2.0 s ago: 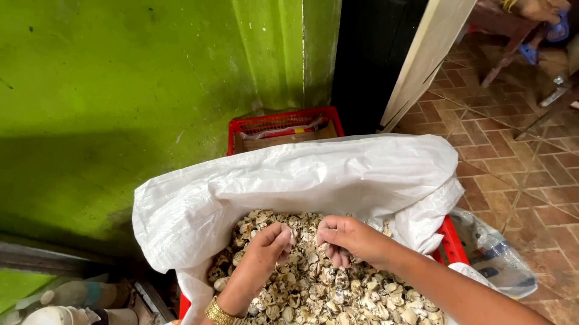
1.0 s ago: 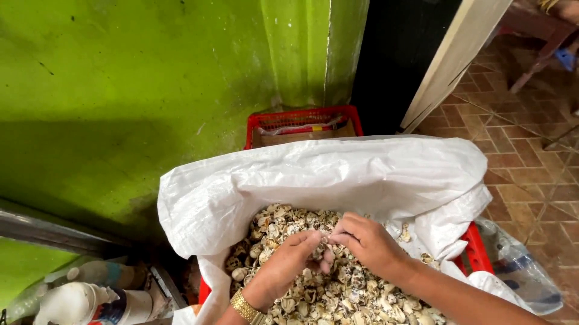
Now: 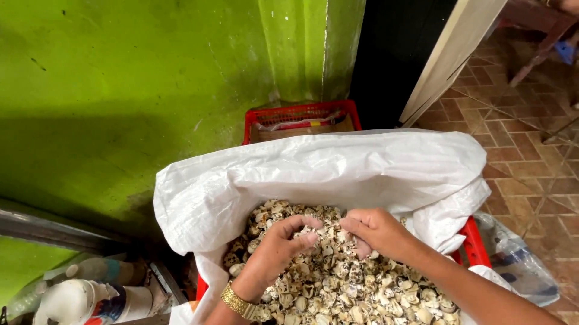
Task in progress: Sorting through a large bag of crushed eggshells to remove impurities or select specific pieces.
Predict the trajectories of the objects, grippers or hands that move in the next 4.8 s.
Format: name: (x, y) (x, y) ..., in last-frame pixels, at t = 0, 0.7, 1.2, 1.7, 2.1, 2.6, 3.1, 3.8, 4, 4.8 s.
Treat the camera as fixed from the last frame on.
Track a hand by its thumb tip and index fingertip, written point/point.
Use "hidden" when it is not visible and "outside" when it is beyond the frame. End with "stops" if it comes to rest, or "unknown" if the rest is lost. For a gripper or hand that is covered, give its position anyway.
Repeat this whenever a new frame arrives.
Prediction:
handful of crushed eggshells: (327, 235) (335, 246) (338, 239) (329, 228) (331, 236) (332, 232) (334, 241) (335, 235) (333, 234) (320, 243)
left hand: (318, 235)/(324, 229) (333, 251)/(333, 243) (340, 247)/(339, 234) (333, 239)/(332, 215) (331, 237)/(326, 240) (329, 243)/(339, 221) (343, 250)/(334, 245) (336, 244)/(334, 229) (326, 242)/(330, 224) (321, 229)/(315, 239)
right hand: (343, 223)/(349, 241) (344, 268)/(347, 265) (335, 246)/(331, 257) (335, 229)/(340, 244) (335, 240)/(337, 256) (332, 236)/(330, 243) (334, 248)/(334, 248) (333, 239)/(333, 249) (335, 233)/(328, 249) (343, 275)/(338, 264)

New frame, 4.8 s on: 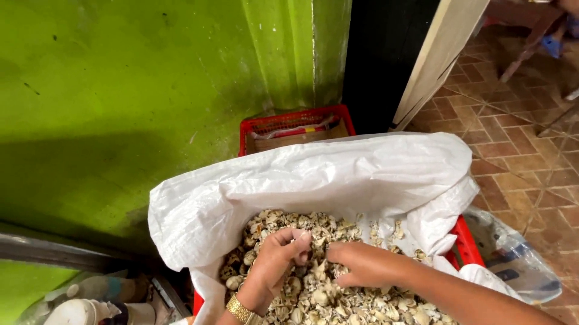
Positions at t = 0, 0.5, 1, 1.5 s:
left hand: (311, 238)/(306, 248) (299, 231)/(311, 228) (308, 238)/(318, 240) (328, 241)/(329, 236)
right hand: (337, 283)/(332, 271) (326, 232)/(320, 250) (329, 240)/(325, 248) (312, 244)/(322, 249)

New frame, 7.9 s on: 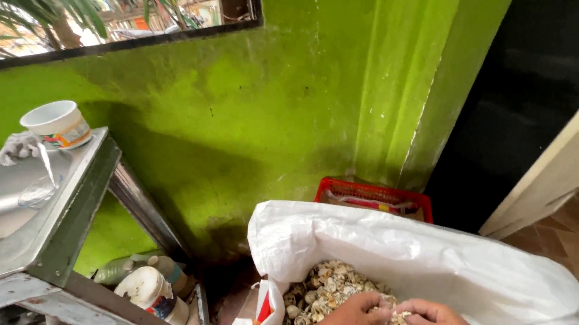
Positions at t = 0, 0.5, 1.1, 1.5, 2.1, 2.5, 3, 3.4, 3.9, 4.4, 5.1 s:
handful of crushed eggshells: (396, 316) (402, 317) (398, 310) (393, 314) (392, 309) (400, 306) (400, 312) (398, 312) outside (387, 323) (408, 315)
left hand: (393, 307)/(389, 316) (401, 310)/outside (392, 317)/(391, 310) (389, 319)/outside (383, 317)/(390, 316) (388, 304)/(383, 315) (391, 317)/(403, 308) (397, 307)/(380, 322) outside (369, 307)/(367, 310) outside/(425, 323)

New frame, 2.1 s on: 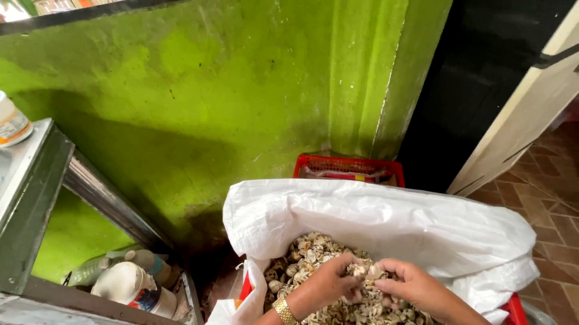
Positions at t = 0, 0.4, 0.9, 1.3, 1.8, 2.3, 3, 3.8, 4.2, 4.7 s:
handful of crushed eggshells: (366, 272) (373, 268) (374, 273) (372, 274) (372, 302) (363, 285) (381, 276) (375, 276) (376, 281) (381, 274)
left hand: (358, 280)/(365, 278) (362, 268)/(358, 279) (365, 280)/(376, 270) (370, 270)/(355, 285) outside/(352, 310) (345, 273)/(344, 276) (392, 299)/(395, 280) (379, 281)/(394, 278) (393, 296)/(399, 288) (385, 292)/(393, 278)
right hand: (374, 284)/(367, 284) (380, 287)/(369, 269) (380, 262)/(374, 269) (371, 278)/(379, 292) (392, 319)/(379, 303) outside/(374, 294) (380, 299)/(360, 262) (372, 296)/(355, 271) (380, 296)/(360, 276) (380, 291)/(364, 271)

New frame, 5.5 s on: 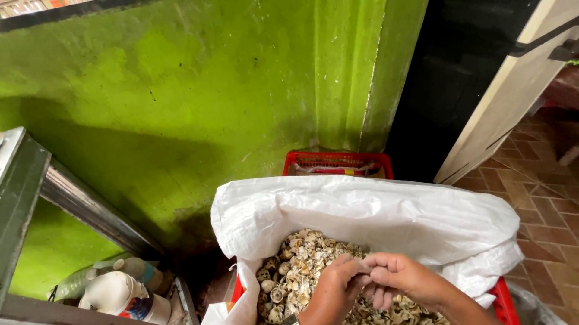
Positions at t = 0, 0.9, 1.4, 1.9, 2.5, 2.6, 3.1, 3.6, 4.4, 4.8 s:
handful of crushed eggshells: (366, 270) (363, 272) (360, 267) (360, 269) (362, 272) (363, 274) (362, 274) (365, 271) (357, 270) (338, 276)
left hand: (373, 282)/(374, 275) (362, 274)/(370, 273) (358, 265)/(364, 280) (364, 276)/(364, 277) (359, 278)/(352, 285) (358, 276)/(354, 285) (375, 284)/(353, 288) (360, 276)/(357, 286) (347, 271)/(351, 278) (333, 260)/(343, 252)
right hand: (368, 274)/(356, 275) (367, 271)/(362, 274) (361, 269)/(353, 266) (362, 269)/(361, 278) (364, 270)/(369, 285) (363, 271)/(367, 287) (364, 270)/(364, 277) (365, 272)/(366, 287) (364, 276)/(360, 289) outside/(324, 316)

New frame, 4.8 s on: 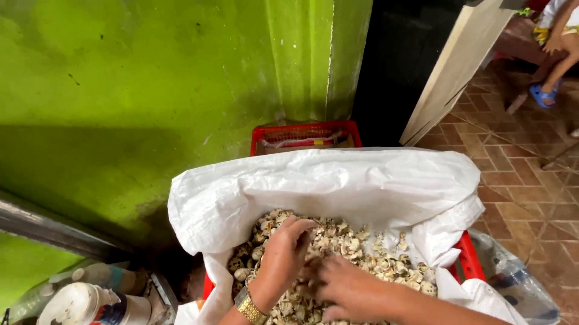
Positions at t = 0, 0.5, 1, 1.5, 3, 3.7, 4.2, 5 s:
handful of crushed eggshells: (312, 253) (320, 241) (334, 234) (335, 238) (336, 234) (328, 247) (320, 246) (336, 243)
left hand: (306, 238)/(316, 228) (303, 234)/(316, 229) (317, 239)/(324, 244) (340, 251)/(340, 237) (347, 250)/(337, 219) (316, 236)/(316, 243) (314, 238)/(318, 228) (321, 254)/(334, 229)
right hand: (318, 316)/(302, 295) (328, 255)/(323, 255) (336, 236)/(329, 227) (339, 224)/(328, 227) (333, 238)/(337, 248) (341, 258)/(341, 255) (343, 256)/(326, 256) (338, 251)/(323, 235)

